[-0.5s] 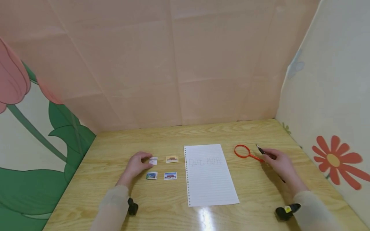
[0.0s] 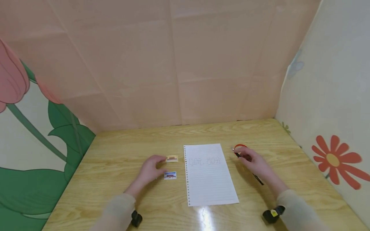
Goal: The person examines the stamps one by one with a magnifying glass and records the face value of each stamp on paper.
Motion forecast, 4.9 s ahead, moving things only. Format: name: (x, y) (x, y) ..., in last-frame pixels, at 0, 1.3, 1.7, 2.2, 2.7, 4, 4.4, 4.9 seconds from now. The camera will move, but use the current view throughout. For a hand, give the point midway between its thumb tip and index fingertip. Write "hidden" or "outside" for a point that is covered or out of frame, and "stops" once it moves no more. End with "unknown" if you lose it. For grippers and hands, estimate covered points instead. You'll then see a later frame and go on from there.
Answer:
black pen: (248, 167) (216, 164) (211, 165) (209, 168) (208, 168) (207, 170) (210, 168) (213, 167)
left hand: (173, 164) (197, 187) (196, 188) unknown
right hand: (244, 155) (209, 167) (205, 171) (204, 173) (204, 174) (202, 176) (204, 174) (208, 172)

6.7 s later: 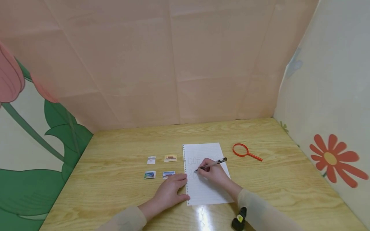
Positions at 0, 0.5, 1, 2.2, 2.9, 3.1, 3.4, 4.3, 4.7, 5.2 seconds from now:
black pen: (211, 165) (215, 165) (214, 165) (215, 167) (219, 169) (218, 167) (216, 167) (227, 165) (239, 164) (247, 170)
right hand: (206, 170) (209, 170) (210, 169) (210, 172) (214, 174) (212, 173) (211, 172) (219, 167) (230, 164) (241, 162)

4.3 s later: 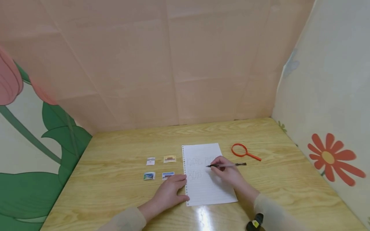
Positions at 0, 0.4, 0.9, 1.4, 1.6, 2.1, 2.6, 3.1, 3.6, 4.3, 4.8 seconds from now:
black pen: (227, 165) (238, 164) (246, 170) (248, 171) (249, 172) (272, 166) (281, 162) (281, 164) stops
right hand: (218, 168) (229, 164) (240, 161) (248, 157) (248, 157) (269, 151) (278, 151) (279, 153) (279, 152) (257, 152) (255, 154)

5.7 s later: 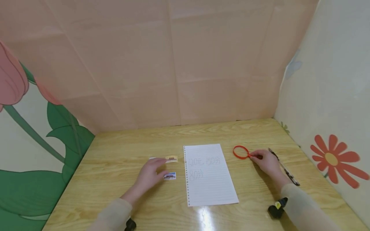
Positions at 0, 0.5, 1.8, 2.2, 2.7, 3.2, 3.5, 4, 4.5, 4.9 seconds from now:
red magnifying glass: (248, 155) (246, 155) (191, 159) (183, 160) (181, 158) (182, 159) (182, 159) (182, 158) (190, 158) (218, 154)
right hand: (258, 157) (255, 157) (200, 161) (192, 161) (190, 159) (190, 159) (190, 159) (190, 159) (200, 159) (227, 156)

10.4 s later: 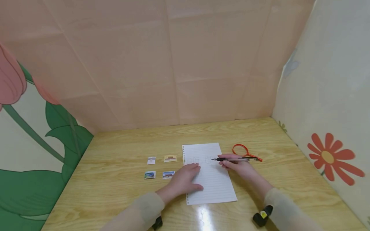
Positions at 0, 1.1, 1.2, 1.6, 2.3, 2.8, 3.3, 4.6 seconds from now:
black pen: (234, 159) (225, 162) (225, 162) (225, 167) (226, 166) (230, 161) stops
right hand: (227, 160) (219, 168) (219, 168) (219, 173) (221, 173) (224, 167) stops

